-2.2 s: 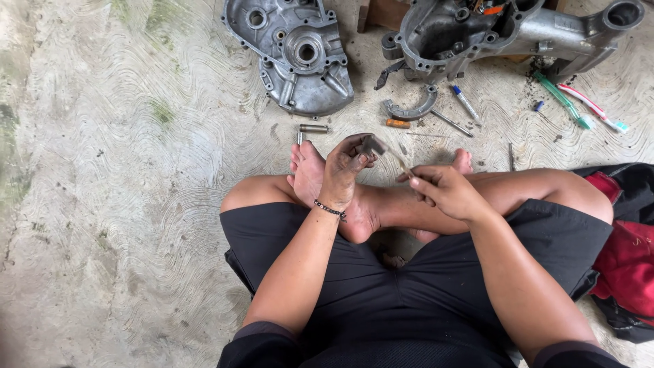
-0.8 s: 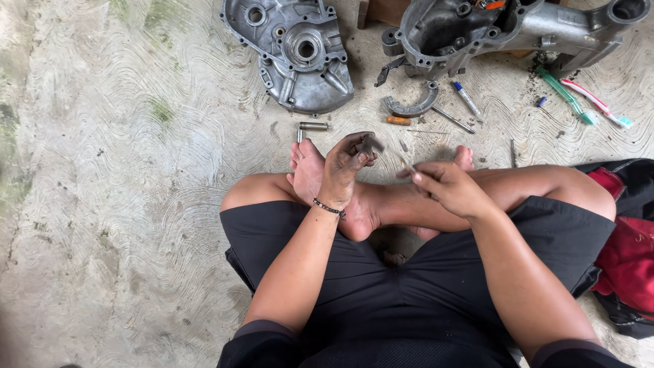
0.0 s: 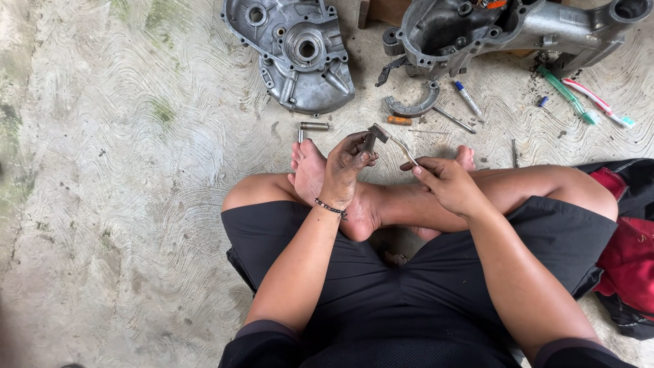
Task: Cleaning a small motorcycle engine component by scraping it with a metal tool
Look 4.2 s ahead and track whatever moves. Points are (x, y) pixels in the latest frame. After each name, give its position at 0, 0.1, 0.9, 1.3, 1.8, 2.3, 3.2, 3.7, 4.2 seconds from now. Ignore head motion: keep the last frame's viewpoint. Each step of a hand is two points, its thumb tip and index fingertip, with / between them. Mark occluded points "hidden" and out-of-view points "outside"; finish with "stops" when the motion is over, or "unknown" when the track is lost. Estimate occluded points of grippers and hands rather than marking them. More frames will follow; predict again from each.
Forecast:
right hand: (415, 167)/(403, 169) (413, 176)/(401, 178) (413, 179)/(399, 180) (412, 177)/(403, 181) (415, 180)/(404, 186) (413, 170)/(405, 179) (413, 179)/(402, 182) (414, 179)/(400, 183) (411, 178)/(407, 190)

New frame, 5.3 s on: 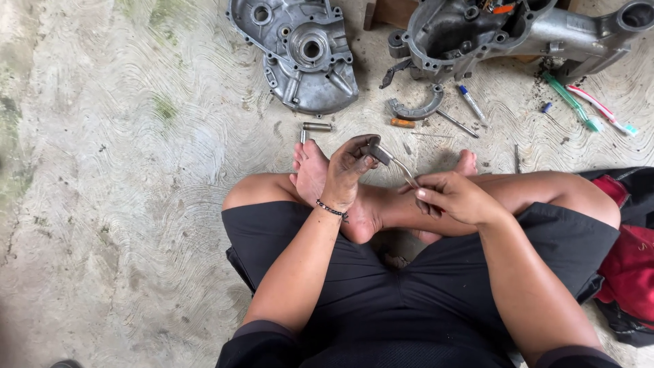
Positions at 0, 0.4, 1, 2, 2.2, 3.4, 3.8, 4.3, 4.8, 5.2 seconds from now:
right hand: (415, 190)/(416, 203) (409, 189)/(410, 200) (413, 179)/(411, 188) (412, 191)/(409, 199) (412, 186)/(410, 196) (415, 184)/(411, 191) (408, 188)/(409, 194) (401, 192)/(407, 197) (406, 193)/(408, 201) (405, 203)/(407, 210)

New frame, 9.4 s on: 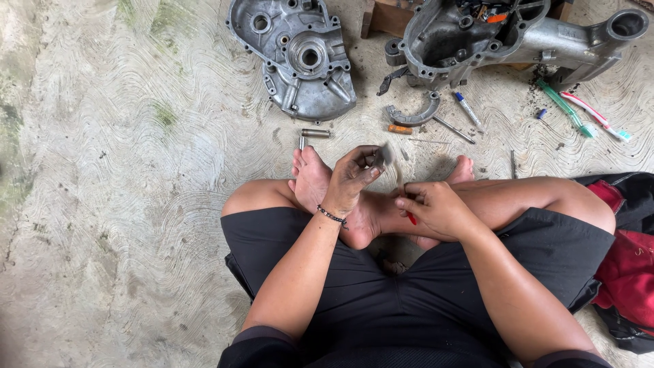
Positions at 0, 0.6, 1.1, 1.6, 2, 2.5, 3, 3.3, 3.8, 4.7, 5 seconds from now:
small wire brush with red handle: (401, 184) (404, 186) (403, 190) (410, 175) (410, 179) (406, 188) (408, 188) (412, 178) (410, 185) (413, 170) (413, 175)
right hand: (394, 201)/(400, 207) (397, 202)/(406, 210) (394, 206)/(400, 211) (413, 187)/(410, 194) (412, 190)/(409, 198) (405, 207)/(412, 212) (407, 202)/(407, 210) (408, 192)/(413, 203) (408, 200)/(409, 206) (416, 184)/(411, 188) (415, 189)/(406, 186)

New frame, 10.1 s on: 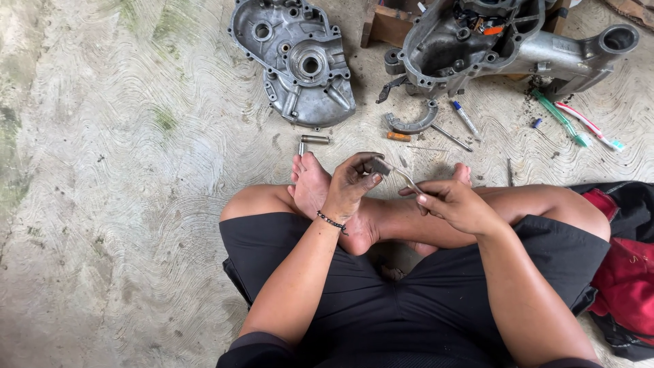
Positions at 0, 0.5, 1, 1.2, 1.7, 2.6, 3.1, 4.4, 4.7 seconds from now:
right hand: (416, 191)/(404, 190) (419, 186)/(411, 184) (418, 187)/(410, 192) (418, 186)/(411, 191) (415, 190)/(408, 200) (417, 188)/(416, 204) (419, 193)/(408, 202) (418, 193)/(410, 204) (422, 185)/(412, 185)

